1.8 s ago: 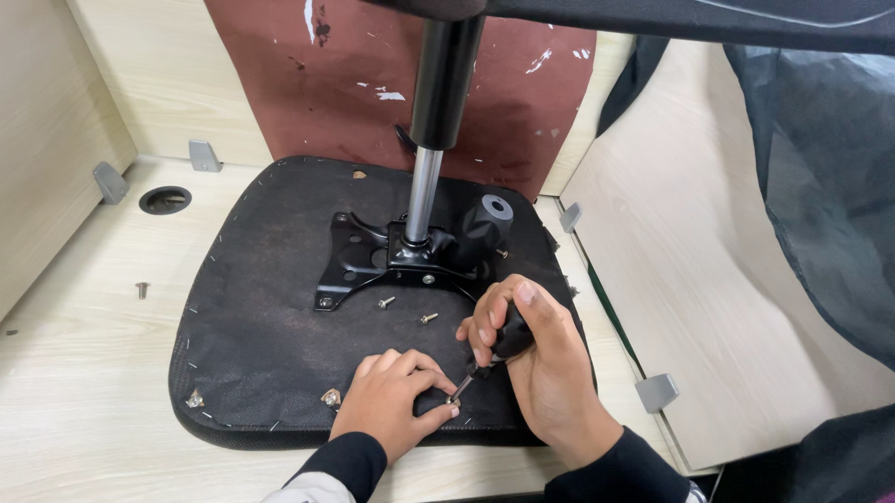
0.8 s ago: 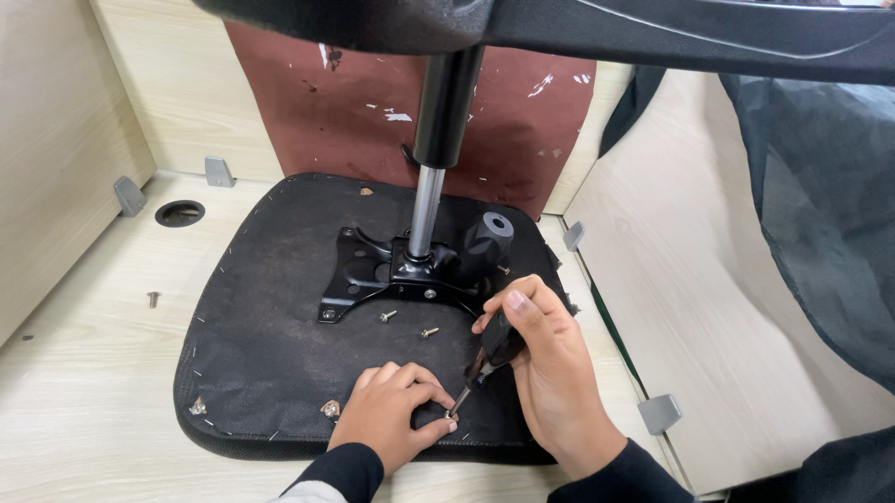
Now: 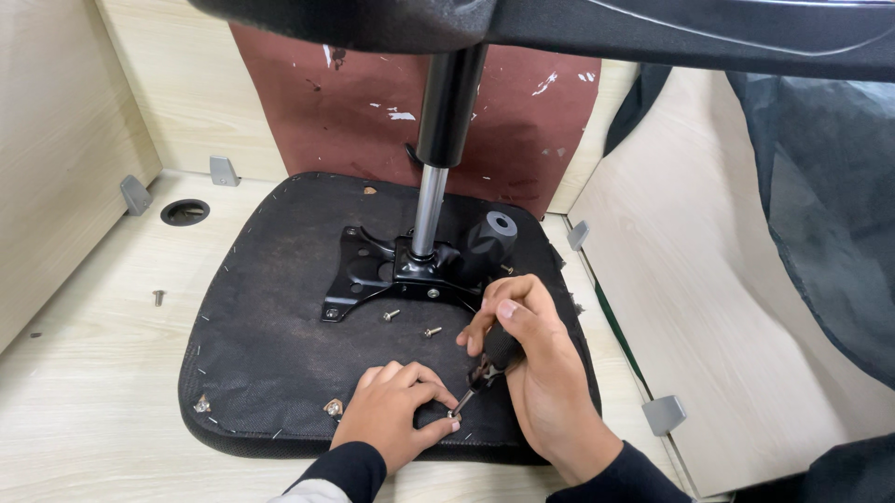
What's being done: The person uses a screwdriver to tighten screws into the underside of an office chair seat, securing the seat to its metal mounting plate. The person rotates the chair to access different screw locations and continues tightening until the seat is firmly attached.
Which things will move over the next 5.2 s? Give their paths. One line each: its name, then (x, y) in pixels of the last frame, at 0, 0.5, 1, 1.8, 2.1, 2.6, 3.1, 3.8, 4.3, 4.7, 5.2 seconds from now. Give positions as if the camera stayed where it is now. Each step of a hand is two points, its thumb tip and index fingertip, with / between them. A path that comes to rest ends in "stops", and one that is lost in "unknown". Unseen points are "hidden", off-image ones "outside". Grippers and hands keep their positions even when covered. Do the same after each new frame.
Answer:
black-handled screwdriver: (491, 363) (483, 357) (483, 349) (495, 357) (493, 352) (501, 359) (496, 355) (496, 352) (488, 351) (471, 354) (474, 357)
right hand: (509, 302)/(499, 315) (504, 297)/(497, 311) (523, 283)/(469, 299) (514, 289)/(509, 308) (519, 283)/(501, 307) (523, 288)/(500, 325) (515, 300)/(513, 303) (521, 293)/(506, 309) (519, 281)/(499, 324) (496, 290)/(484, 313) (515, 295)/(487, 323)

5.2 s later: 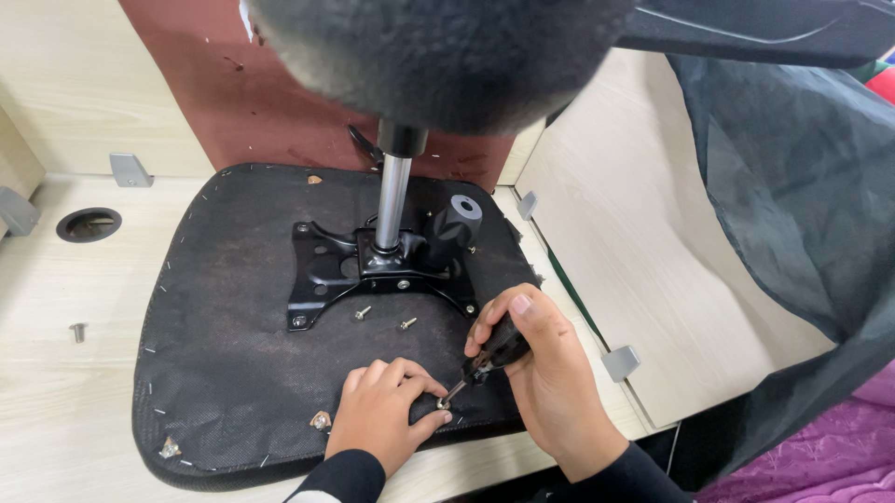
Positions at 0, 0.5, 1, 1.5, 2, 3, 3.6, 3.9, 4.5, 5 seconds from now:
black-handled screwdriver: (489, 359) (520, 354) (507, 353) (516, 351) (504, 349) (506, 353) (492, 356) (497, 346) stops
right hand: (522, 294)/(496, 323) (533, 302)/(522, 348) (510, 294)/(498, 319) (536, 278)/(513, 309) (529, 278)/(521, 296) (519, 291)/(530, 300) (501, 313)/(497, 324) (516, 293)/(503, 314) (522, 288)/(518, 290) (523, 298)/(521, 300)

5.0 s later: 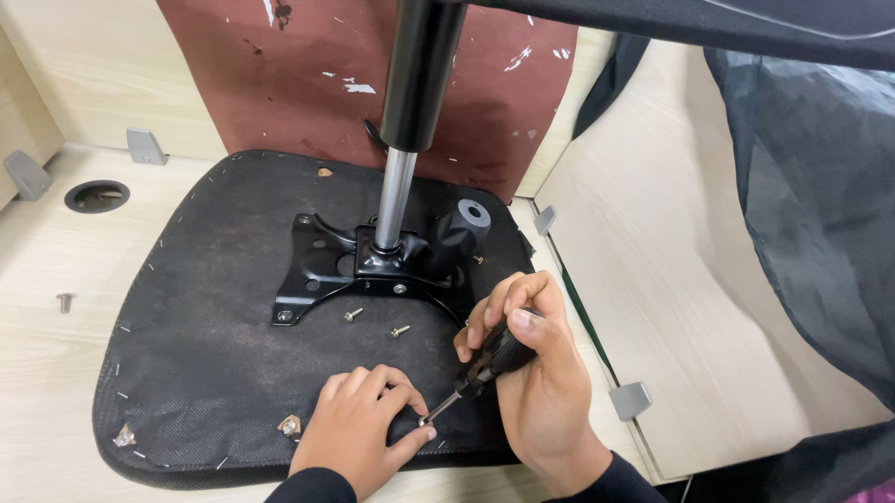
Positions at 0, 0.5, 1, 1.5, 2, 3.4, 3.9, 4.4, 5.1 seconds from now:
black-handled screwdriver: (484, 367) (481, 372) (480, 372) (458, 385) (476, 367) (490, 353) (494, 366) (486, 363) (481, 362)
right hand: (519, 313)/(517, 314) (522, 308)/(505, 322) (522, 306)/(493, 316) (490, 339)/(475, 327) (530, 307)/(491, 323) (557, 283)/(514, 302) (547, 296)/(499, 344) (521, 294)/(493, 336) (510, 295)/(491, 326)

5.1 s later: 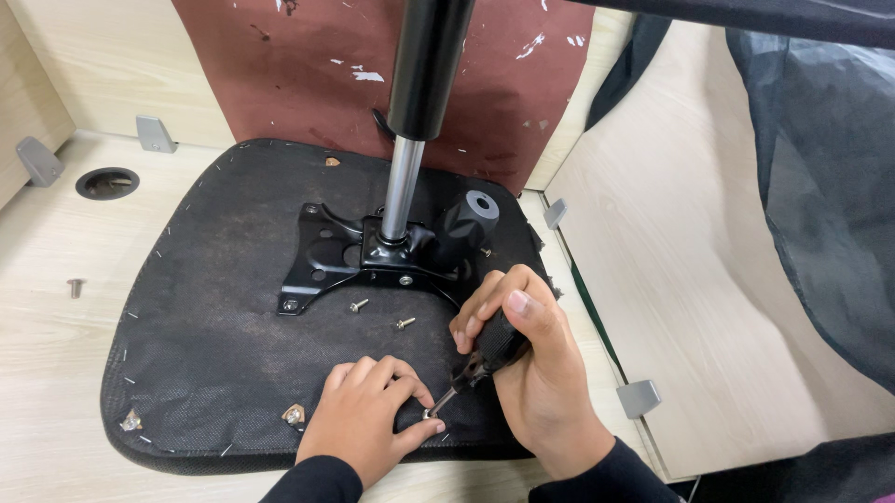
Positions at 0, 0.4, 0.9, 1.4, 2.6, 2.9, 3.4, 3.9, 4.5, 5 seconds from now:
black-handled screwdriver: (484, 359) (503, 360) (498, 374) (489, 341) (495, 366) (490, 354) (482, 363) (482, 348) stops
right hand: (515, 291)/(495, 322) (551, 291)/(519, 333) (520, 314)/(499, 355) (530, 270)/(488, 297) (511, 284)/(499, 308) (522, 270)/(488, 294) (501, 290)/(492, 330) (503, 272)/(493, 308) (468, 313)/(482, 306) (456, 330)/(473, 309)

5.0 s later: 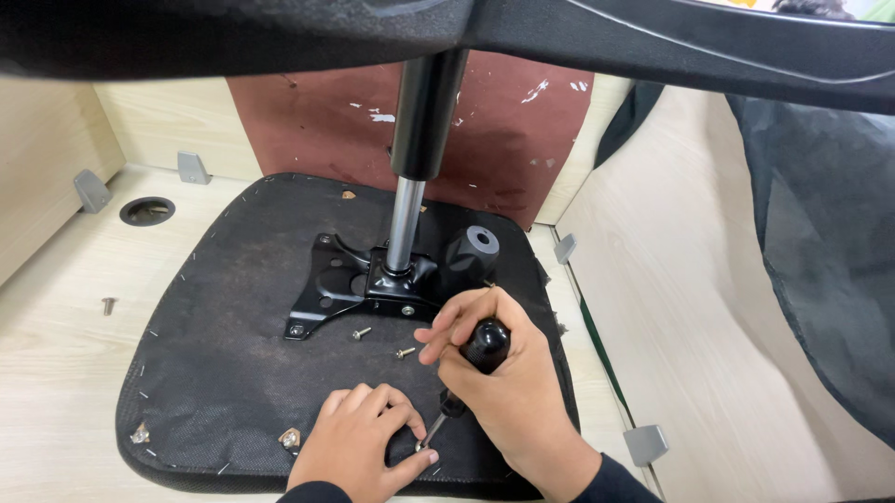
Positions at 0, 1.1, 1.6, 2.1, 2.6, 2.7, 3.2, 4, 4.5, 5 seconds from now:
black-handled screwdriver: (467, 377) (462, 385) (467, 385) (458, 382) (477, 394) (477, 400) (471, 387) (467, 387) (454, 378) (466, 388)
right hand: (445, 357)/(460, 336) (447, 362)/(453, 362) (469, 346)/(469, 330) (476, 328)/(460, 326) (515, 351)/(494, 364) (508, 343)/(494, 371) (489, 328)/(494, 334) (469, 329)/(472, 340) (461, 327)/(449, 320) (487, 332)/(468, 351)

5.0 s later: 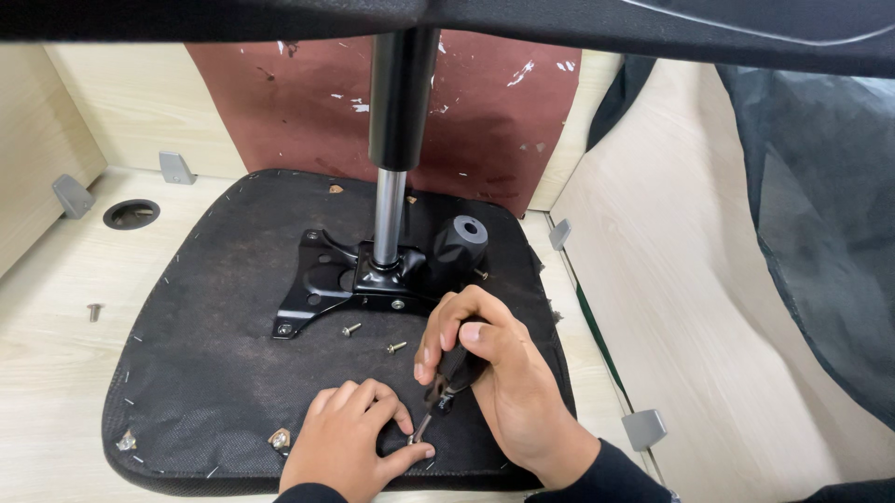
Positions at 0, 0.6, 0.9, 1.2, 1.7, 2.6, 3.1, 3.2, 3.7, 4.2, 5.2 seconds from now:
black-handled screwdriver: (450, 381) (458, 386) (461, 387) (462, 382) (456, 380) (469, 375) (467, 370) (467, 369) (469, 358) (452, 361) (433, 363)
right hand: (471, 323)/(452, 343) (461, 321)/(466, 344) (464, 328)/(484, 333) (468, 318)/(488, 328) (471, 313)/(453, 335) (488, 312)/(477, 313) (494, 313)/(464, 312) (496, 308)/(468, 310) (514, 295)/(458, 311) (463, 296)/(456, 340) (460, 302)/(458, 318)

